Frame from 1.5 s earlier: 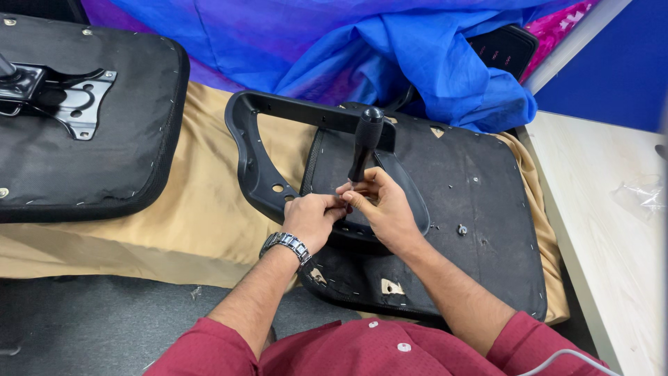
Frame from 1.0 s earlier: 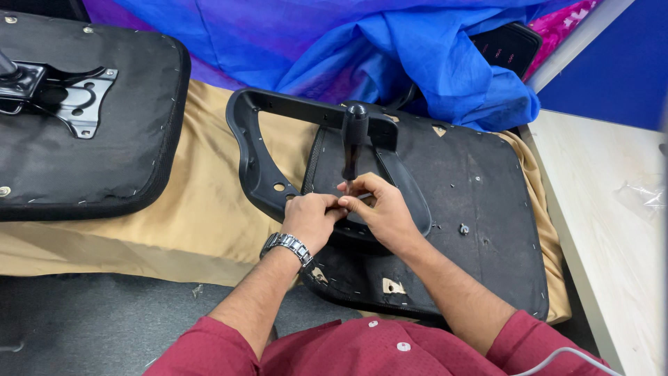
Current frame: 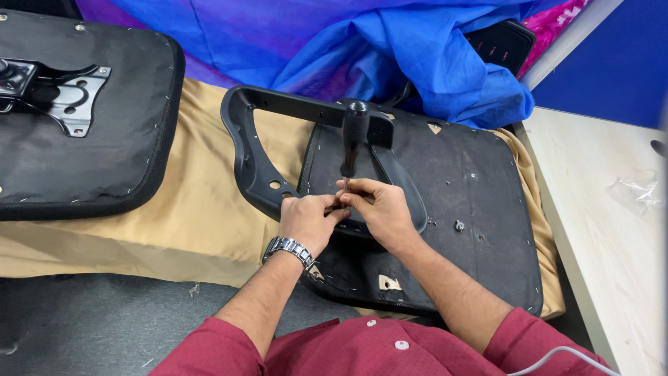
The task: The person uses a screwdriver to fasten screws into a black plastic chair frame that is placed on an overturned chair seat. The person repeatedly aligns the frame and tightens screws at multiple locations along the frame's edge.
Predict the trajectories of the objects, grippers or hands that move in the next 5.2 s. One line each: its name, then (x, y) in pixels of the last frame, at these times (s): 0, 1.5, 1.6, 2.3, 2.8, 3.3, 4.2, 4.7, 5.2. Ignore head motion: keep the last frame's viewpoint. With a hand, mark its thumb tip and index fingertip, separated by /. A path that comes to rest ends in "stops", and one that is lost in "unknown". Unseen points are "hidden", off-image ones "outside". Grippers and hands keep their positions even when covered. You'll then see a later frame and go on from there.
black-handled screwdriver: (351, 154) (348, 165) (346, 165) (346, 155) (347, 151) (350, 153) (343, 156) (334, 148) (339, 151)
right hand: (343, 195)/(339, 184) (335, 204)/(344, 204) (336, 203)/(344, 202) (339, 200)/(340, 194) (338, 197)/(338, 191) (337, 197)/(340, 193) (340, 198)/(342, 195) (338, 195)/(334, 179) (337, 196)/(334, 186)

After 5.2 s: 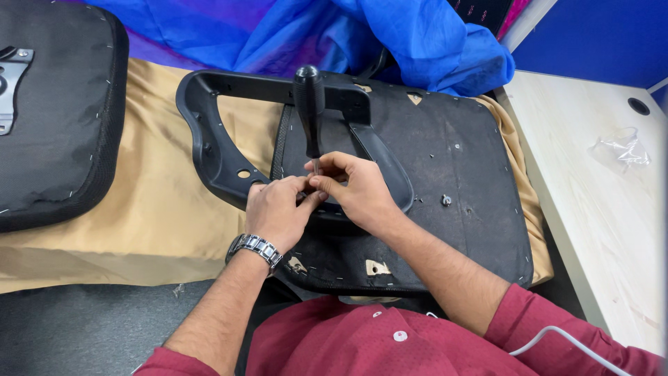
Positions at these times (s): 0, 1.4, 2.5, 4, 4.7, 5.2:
black-handled screwdriver: (312, 129) (326, 127) (320, 135) (324, 141) (334, 131) (364, 139)
left hand: (325, 192)/(315, 189) (325, 194)/(310, 191) (324, 197)/(311, 192) (319, 200)/(311, 183) (325, 200)/(319, 192) (328, 201)/(325, 200)
right hand: (313, 180)/(310, 169) (311, 179)/(319, 174) (308, 185)/(312, 179) (306, 190)/(309, 183) (321, 182)/(317, 174) (331, 180)/(328, 161)

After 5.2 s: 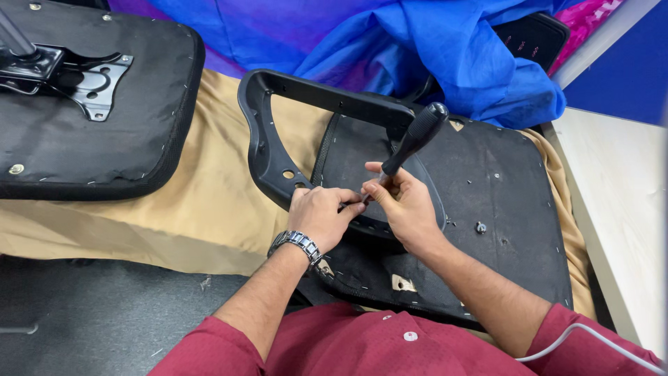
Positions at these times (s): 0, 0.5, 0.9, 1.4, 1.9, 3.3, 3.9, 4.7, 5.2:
black-handled screwdriver: (404, 151) (399, 157) (395, 145) (404, 143) (392, 144) (480, 188) (451, 179) (442, 178) (395, 158)
black plastic chair armrest frame: (336, 156) (336, 157) (334, 156) (334, 151) (334, 152) (345, 157) (343, 153) (341, 156) (346, 169)
left hand: (364, 205)/(361, 205) (363, 210)/(360, 205) (353, 202)/(357, 200) (355, 208)/(358, 202) (363, 169)/(358, 160) (434, 210)/(433, 212) (433, 216)/(423, 208) (275, 133)/(250, 135) (289, 164)/(282, 170)
right hand: (369, 186)/(368, 169) (365, 192)/(366, 172) (371, 179)/(372, 156) (381, 179)/(382, 161) (368, 176)/(370, 172) (464, 212)/(461, 219) (440, 199)/(446, 205) (424, 209)/(449, 197) (393, 184)/(400, 200)

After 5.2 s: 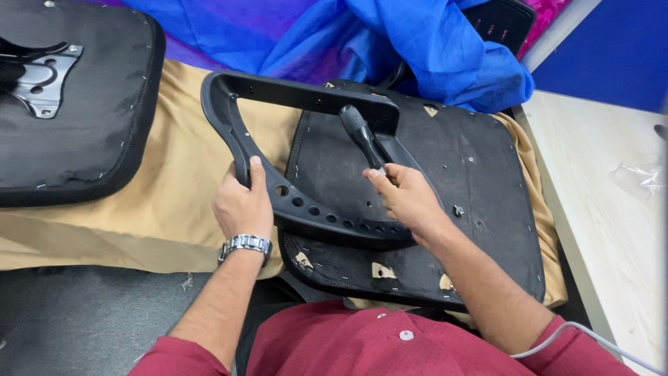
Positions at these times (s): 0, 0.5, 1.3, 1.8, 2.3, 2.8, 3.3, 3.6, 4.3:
black-handled screwdriver: (368, 147) (348, 133) (334, 147) (326, 151) (318, 156) (321, 151) (310, 156) (304, 152) (320, 160)
black plastic chair armrest frame: (318, 161) (328, 177) stops
left hand: (258, 158)/(251, 165) (270, 196)/(234, 171) (288, 213)/(299, 202) (293, 203)/(299, 208) (294, 201)/(297, 207) (295, 204)/(296, 211) (297, 197)/(290, 172) (302, 180)/(301, 171) (305, 189)/(302, 184)
right hand: (368, 174)/(375, 190) (337, 164)/(329, 166) (310, 182)/(310, 182) (306, 187)/(306, 185) (302, 190)/(302, 186) (300, 188)/(304, 183) (301, 190)/(298, 179) (304, 191)/(305, 180) (308, 184)/(302, 161)

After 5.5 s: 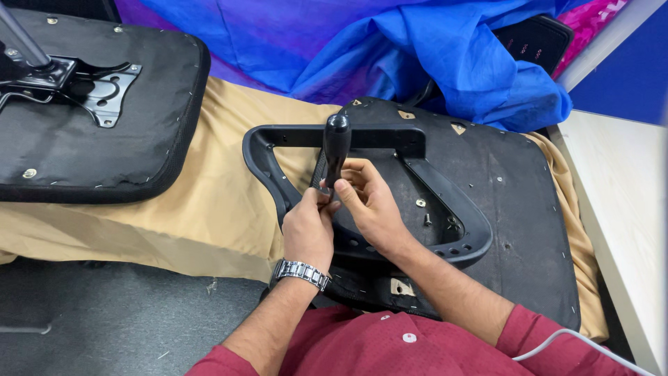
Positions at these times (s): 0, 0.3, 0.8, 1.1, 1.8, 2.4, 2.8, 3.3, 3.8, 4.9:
black-handled screwdriver: (334, 164) (346, 157) (346, 154) (345, 155) (339, 161) (331, 159) (338, 164) (335, 162) (343, 160) (334, 160)
left hand: (330, 199)/(324, 198) (335, 200)/(336, 193) (333, 201)/(330, 200) (335, 201)/(338, 199) stops
right hand: (339, 184)/(335, 171) (341, 180)/(345, 177) (335, 180)/(336, 161) (341, 178)/(334, 159) (331, 187)/(327, 162) (326, 187)/(332, 165) (330, 183)/(324, 168) (324, 180)/(323, 166) (329, 187)/(329, 163) (329, 183)/(330, 159)

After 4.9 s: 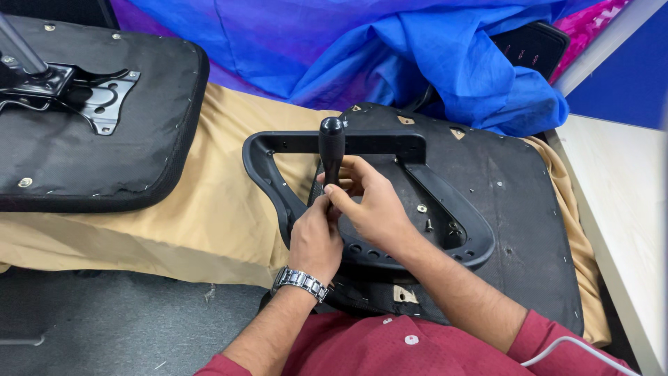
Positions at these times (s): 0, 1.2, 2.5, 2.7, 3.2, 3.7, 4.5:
black-handled screwdriver: (332, 166) (343, 165) (352, 166) (355, 167) (351, 167) (339, 169) (340, 172)
right hand: (327, 189)/(328, 165) (324, 188)/(331, 160) (336, 178)/(339, 153) (330, 183)/(339, 161) (327, 183)/(333, 158) (322, 191)/(325, 164) (329, 191)/(323, 163)

